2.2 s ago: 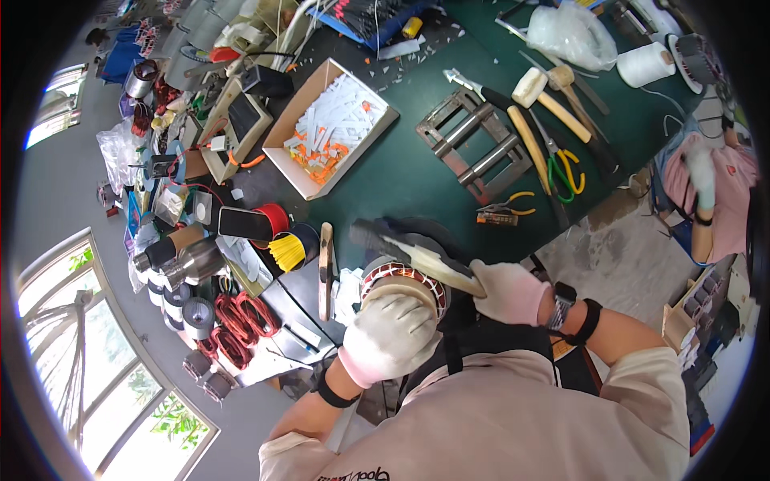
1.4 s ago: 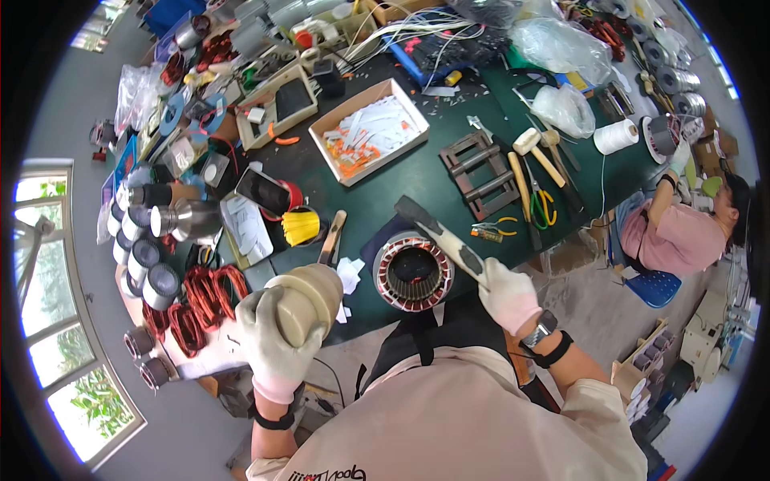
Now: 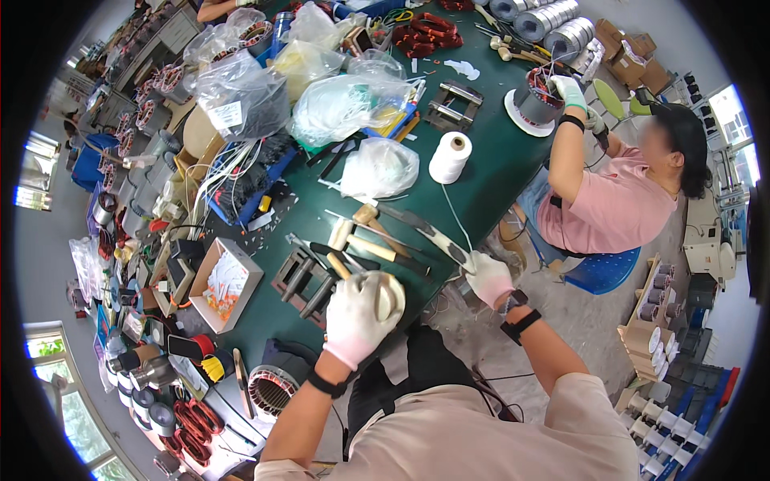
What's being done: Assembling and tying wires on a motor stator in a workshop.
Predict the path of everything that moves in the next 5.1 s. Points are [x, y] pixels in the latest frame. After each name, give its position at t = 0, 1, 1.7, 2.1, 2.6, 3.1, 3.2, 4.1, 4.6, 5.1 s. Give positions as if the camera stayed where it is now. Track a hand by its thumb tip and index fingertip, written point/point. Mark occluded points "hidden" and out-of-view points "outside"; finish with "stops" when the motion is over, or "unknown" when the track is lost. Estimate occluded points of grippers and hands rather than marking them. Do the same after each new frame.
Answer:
beige stepped forming cone: [378, 298] [415, 205] stops
black-headed hammer with black and cream handle: [436, 237] [376, 233] [388, 226] stops
green and yellow handled scissors: [371, 286] [371, 286] [337, 363] [284, 410] [294, 397] [296, 389] [292, 390] [266, 386] [242, 394] [249, 393]
left hand: [395, 312]/[379, 276] [372, 376]/[366, 362] [298, 396]/[293, 390] [306, 398]/[297, 389] [301, 400]/[296, 393] [298, 403]/[294, 395] [297, 403]/[294, 396] [303, 396]/[297, 391] [304, 401]/[295, 393] [299, 403]/[292, 394]
right hand: [467, 271]/[474, 263] [407, 263]/[403, 243] [370, 366]/[359, 346] [312, 416]/[321, 402] [330, 409]/[328, 387] [334, 401]/[327, 381] [330, 400]/[325, 382] [327, 387]/[317, 364] [305, 398]/[309, 380] [321, 398]/[321, 380]

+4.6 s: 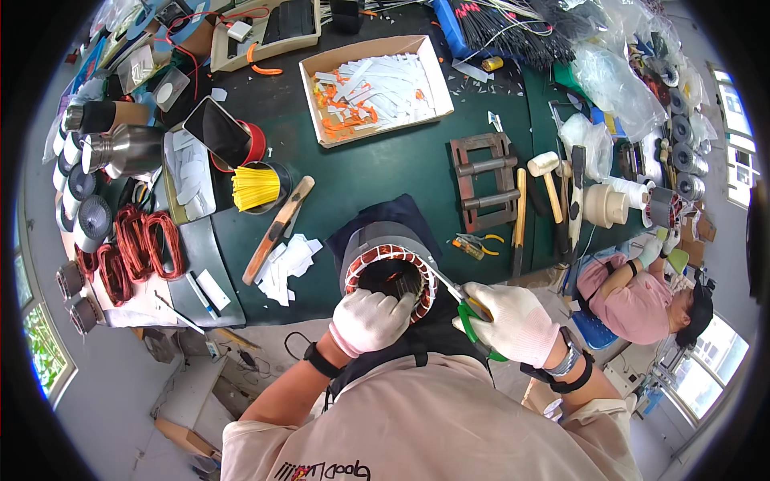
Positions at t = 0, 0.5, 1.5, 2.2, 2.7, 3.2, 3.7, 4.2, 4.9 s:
motor stator with copper windings: [389, 271] [392, 273] [391, 273] [385, 277] [391, 278] [386, 280] [391, 270] [406, 244] [379, 276]
green and yellow handled scissors: [466, 308] [477, 306] [470, 264] [444, 278] [464, 263] [473, 249] stops
left hand: [402, 310]/[408, 297] [397, 311]/[404, 297] [404, 312]/[412, 296] [397, 306]/[403, 291] [381, 291]/[392, 281] [313, 309]/[310, 292] [350, 287]/[349, 278] [357, 266]/[377, 253] [380, 278]/[366, 286]
right hand: [458, 320]/[468, 296] [469, 325]/[482, 304] [470, 283]/[473, 253] [445, 297]/[441, 266] [464, 274]/[470, 259] [433, 302]/[439, 295] [379, 319]/[391, 313] [410, 286]/[425, 277] [424, 281]/[418, 284]

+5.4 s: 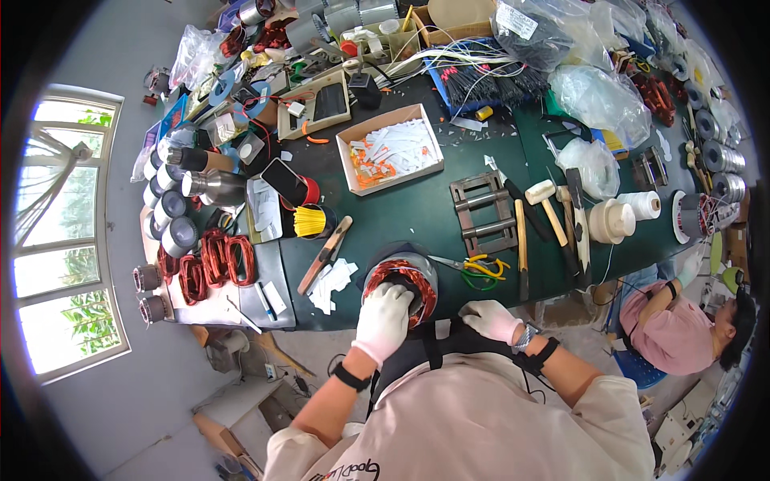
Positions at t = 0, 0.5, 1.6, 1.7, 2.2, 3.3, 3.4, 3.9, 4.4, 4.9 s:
white mallet with wooden handle: [547, 207] [547, 207] [547, 207] [547, 207] [547, 207] [547, 207] [547, 207] [547, 207] [552, 207] [556, 320]
left hand: [410, 306]/[412, 295] [394, 298]/[404, 295] [402, 282]/[408, 259] [377, 246]/[381, 250] [330, 296]/[324, 266] [201, 223]/[210, 224] [216, 238]/[225, 239] [322, 290]/[331, 297] [358, 323]/[335, 286] [393, 321]/[374, 274]
right hand: [466, 317]/[463, 315] [454, 319]/[450, 312] [449, 267]/[441, 263] [489, 269]/[482, 261] [405, 344]/[448, 292] [541, 316]/[535, 306] [585, 317]/[582, 305] [551, 259]/[565, 246] [559, 251]/[567, 246] [507, 381]/[509, 377]

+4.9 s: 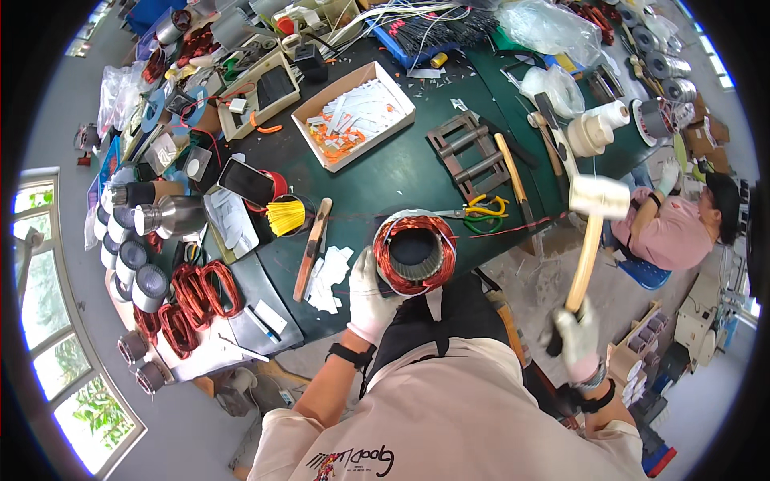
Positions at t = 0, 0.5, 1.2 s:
white mallet with wooden handle: [593, 228] [732, 215] [445, 278]
right hand: [559, 310]/[558, 306] [625, 311]/[624, 291] [502, 334]/[519, 328]

